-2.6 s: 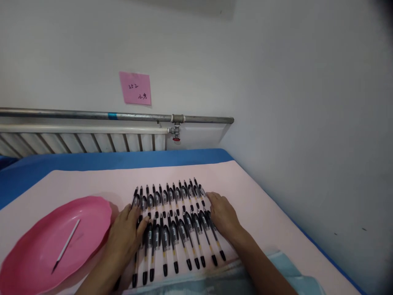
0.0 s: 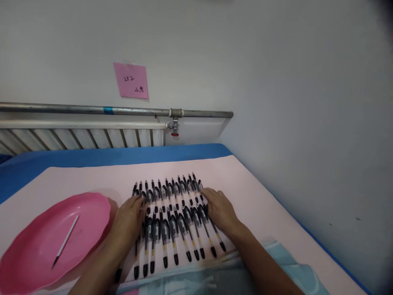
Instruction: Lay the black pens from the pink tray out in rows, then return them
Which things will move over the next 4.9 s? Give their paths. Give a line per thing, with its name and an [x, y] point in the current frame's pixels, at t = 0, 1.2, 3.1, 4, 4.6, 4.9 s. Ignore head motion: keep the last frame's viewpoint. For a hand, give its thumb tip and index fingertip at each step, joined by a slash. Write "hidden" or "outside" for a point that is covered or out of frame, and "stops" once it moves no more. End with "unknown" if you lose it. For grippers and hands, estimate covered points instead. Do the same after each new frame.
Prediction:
left hand: [145, 204]/[145, 199] [143, 207]/[143, 199] [118, 205]/[96, 176] [138, 212]/[130, 186] [146, 216]/[143, 193] [146, 218]/[144, 195]
right hand: [213, 202]/[198, 191] [214, 202]/[200, 193] [218, 193]/[230, 168] [202, 193]/[199, 184] [204, 188]/[200, 185] [205, 188]/[201, 185]

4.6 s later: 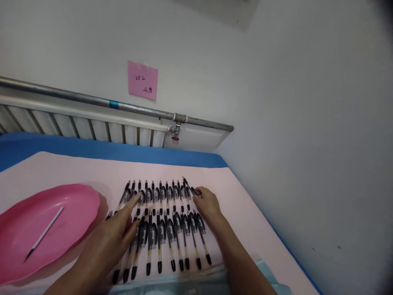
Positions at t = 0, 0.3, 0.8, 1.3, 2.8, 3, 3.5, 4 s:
black pen: [192, 189] [192, 190] [189, 187] [143, 221] [154, 240] [155, 240] [147, 240] [142, 241]
clear and black pen cap: [198, 193] [198, 193] [194, 192] [155, 232] [178, 207] [175, 210] [165, 220] [160, 218]
left hand: [137, 217]/[137, 193] [136, 219]/[137, 195] [143, 215]/[144, 205] [146, 211]/[152, 215] [165, 237]/[157, 257] [164, 236]/[156, 256] [162, 235]/[159, 251] [160, 234]/[164, 243]
right hand: [197, 196]/[193, 192] [198, 196]/[194, 193] [192, 195]/[191, 191] [152, 238]/[149, 227] [180, 205]/[181, 206] [177, 208]/[178, 210] [163, 223]/[161, 220] [161, 219]/[157, 226]

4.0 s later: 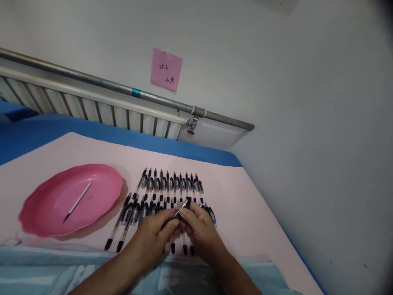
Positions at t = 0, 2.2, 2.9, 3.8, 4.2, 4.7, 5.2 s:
black pen: [166, 223] hidden [83, 202] stops
black pen: [200, 188] [200, 188] [206, 184] [159, 241] [173, 232] [171, 230] [166, 224]
clear and black pen cap: [183, 206] hidden [98, 181] stops
clear and black pen cap: [201, 186] [201, 186] [201, 186] [197, 202] [194, 205] [184, 211] [183, 204]
right hand: [182, 206]/[176, 212] [219, 181]/[220, 183] [211, 189]/[211, 195] [199, 190]/[198, 192] [199, 189]/[196, 193] [192, 194]/[186, 198] [185, 199]/[178, 202]

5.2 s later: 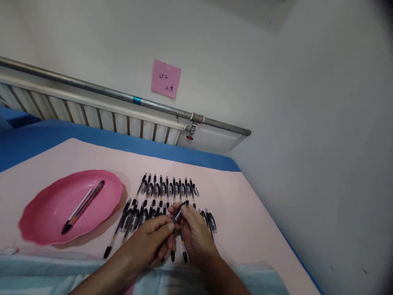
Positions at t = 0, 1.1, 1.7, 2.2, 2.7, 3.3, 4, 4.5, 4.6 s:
black pen: [166, 229] [166, 215] [92, 194] [89, 201] [87, 209] stops
black pen: [193, 193] [193, 193] [193, 193] [193, 193] [193, 193] [193, 193] [195, 188] [148, 226] [149, 226]
clear and black pen cap: [182, 209] [180, 201] [105, 185] [103, 187] stops
clear and black pen cap: [196, 190] [196, 190] [196, 190] [197, 190] [199, 190] [160, 205] [145, 206] [127, 193] [127, 193]
left hand: [178, 221]/[174, 237] [174, 216]/[167, 226] [98, 191]/[93, 203] [119, 189]/[115, 194] [145, 204]/[146, 203] [164, 208]/[162, 215] [150, 200]/[151, 198] [135, 188]/[138, 186] [135, 188]/[138, 186]
right hand: [184, 205]/[177, 207] [178, 204]/[172, 210] [205, 194]/[204, 195] [196, 193]/[196, 190] [201, 193]/[199, 189] [174, 202]/[173, 204] [197, 193]/[193, 190] [161, 227]/[162, 233] [160, 231]/[160, 236]

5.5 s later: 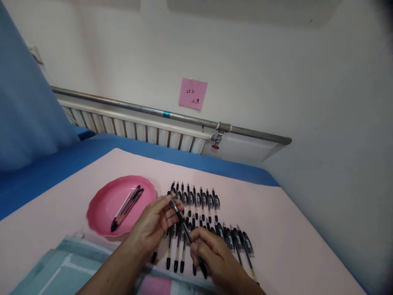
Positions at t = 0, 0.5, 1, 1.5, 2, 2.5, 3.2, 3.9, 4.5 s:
black pen: [189, 237] [191, 236] [192, 237] [168, 201] [130, 198] [137, 199] [132, 209] stops
black pen: [215, 205] [215, 205] [215, 205] [215, 205] [215, 205] [215, 205] [216, 201] [222, 202] [193, 221]
clear and black pen cap: [174, 206] [181, 212] [184, 215] [164, 182] [138, 191] [143, 192] stops
clear and black pen cap: [217, 202] [217, 202] [217, 202] [217, 202] [217, 202] [222, 202] [184, 211] [177, 206] [163, 194]
left hand: [172, 196]/[174, 195] [183, 202]/[183, 203] [185, 204]/[185, 207] [174, 195]/[175, 197] [138, 196]/[133, 206] [148, 192]/[145, 197] [189, 210]/[187, 218] [176, 202]/[179, 203] [162, 191]/[164, 191]
right hand: [194, 243]/[194, 249] [189, 232]/[191, 243] [190, 231]/[191, 242] [201, 217]/[198, 220] [219, 204]/[218, 201] [225, 206]/[222, 204] [212, 207]/[211, 208] [223, 205]/[218, 200] [199, 223]/[194, 221]

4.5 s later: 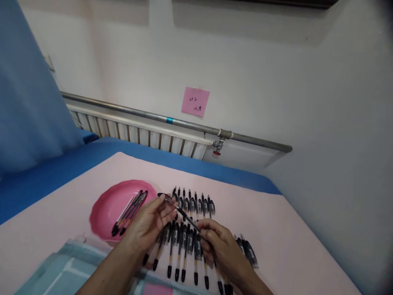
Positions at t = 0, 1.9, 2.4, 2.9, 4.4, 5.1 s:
black pen: [195, 227] [130, 203] [137, 200] [120, 214] stops
black pen: [209, 208] [209, 208] [209, 208] [209, 208] [216, 204] [194, 224]
clear and black pen cap: [166, 199] [131, 178] [140, 190] [121, 201] stops
clear and black pen cap: [212, 206] [212, 206] [214, 206] [217, 202] [181, 214] [168, 202]
left hand: [165, 196]/[167, 196] [135, 177]/[136, 173] [141, 192]/[143, 192] [177, 207]/[177, 201] [182, 207]/[181, 210] [169, 198]/[171, 198]
right hand: [201, 230]/[196, 228] [213, 213]/[209, 211] [218, 209]/[213, 204] [222, 207]/[217, 206] [218, 208]/[213, 204] [198, 225]/[191, 227]

